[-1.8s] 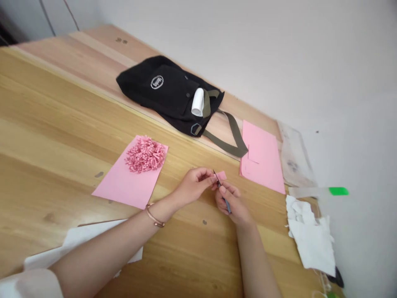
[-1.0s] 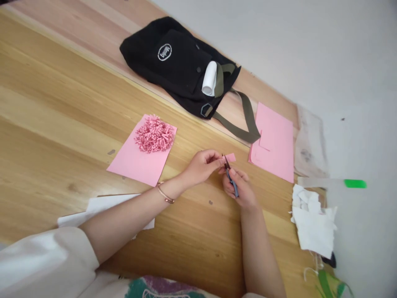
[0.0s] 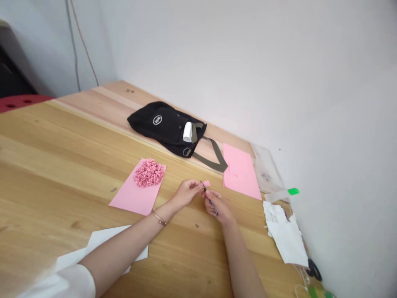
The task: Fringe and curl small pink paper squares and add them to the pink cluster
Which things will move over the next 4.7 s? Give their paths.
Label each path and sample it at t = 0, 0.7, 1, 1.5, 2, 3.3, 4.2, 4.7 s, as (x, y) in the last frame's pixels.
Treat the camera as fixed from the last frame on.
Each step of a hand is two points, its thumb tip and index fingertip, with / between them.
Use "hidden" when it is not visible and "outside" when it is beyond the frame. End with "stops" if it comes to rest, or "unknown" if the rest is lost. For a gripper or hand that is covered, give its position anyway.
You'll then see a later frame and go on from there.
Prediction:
blue thread snips: (210, 202) (211, 206) (212, 204) (218, 199) (217, 194) (213, 194) (214, 194) (206, 194)
small pink paper square: (202, 186) (203, 190) (200, 186) (200, 185) (205, 194) (205, 199) (203, 198) (199, 186)
left hand: (206, 185)/(201, 193) (209, 192)/(201, 197) (204, 187)/(200, 192) (203, 185)/(200, 190) (206, 196)/(201, 196) (207, 199)/(205, 197) (207, 197)/(202, 200) (200, 183)/(198, 186)
right hand: (206, 191)/(204, 198) (205, 192)/(203, 198) (211, 194)/(204, 198) (221, 191)/(212, 194) (208, 193)/(206, 192) (205, 194)/(204, 188) (206, 196)/(206, 190) (206, 195)/(198, 190)

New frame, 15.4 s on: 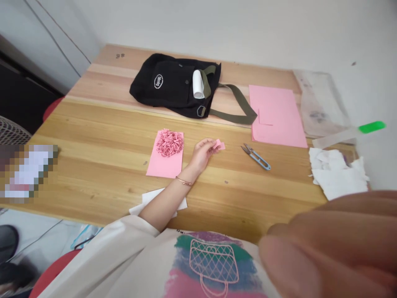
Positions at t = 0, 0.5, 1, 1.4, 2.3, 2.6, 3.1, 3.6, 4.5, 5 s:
small pink paper square: (216, 145) (216, 145) (216, 143) (220, 142) (227, 145) (226, 145) (225, 145) (226, 144) (225, 147) (226, 149)
left hand: (218, 141)/(215, 145) (217, 140)/(215, 144) (216, 139)/(214, 143) (218, 140)/(218, 143) (224, 144)/(223, 149) (225, 147)/(223, 155) (225, 146)/(223, 154) (225, 146)/(224, 154) (226, 147)/(223, 155) (229, 146)/(221, 156)

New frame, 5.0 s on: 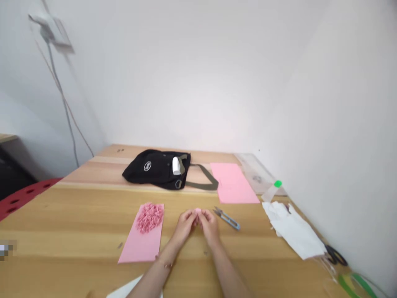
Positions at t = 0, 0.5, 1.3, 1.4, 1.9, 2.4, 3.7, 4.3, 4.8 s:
left hand: (199, 210)/(196, 222) (200, 181)/(203, 188) (198, 211)/(197, 220) stops
right hand: (199, 210)/(200, 221) (188, 184)/(186, 186) (199, 210)/(199, 219) (199, 210)/(199, 219) (200, 210)/(201, 220) (202, 212)/(202, 221) (199, 208)/(199, 217) (201, 207)/(200, 219) (197, 210)/(198, 220)

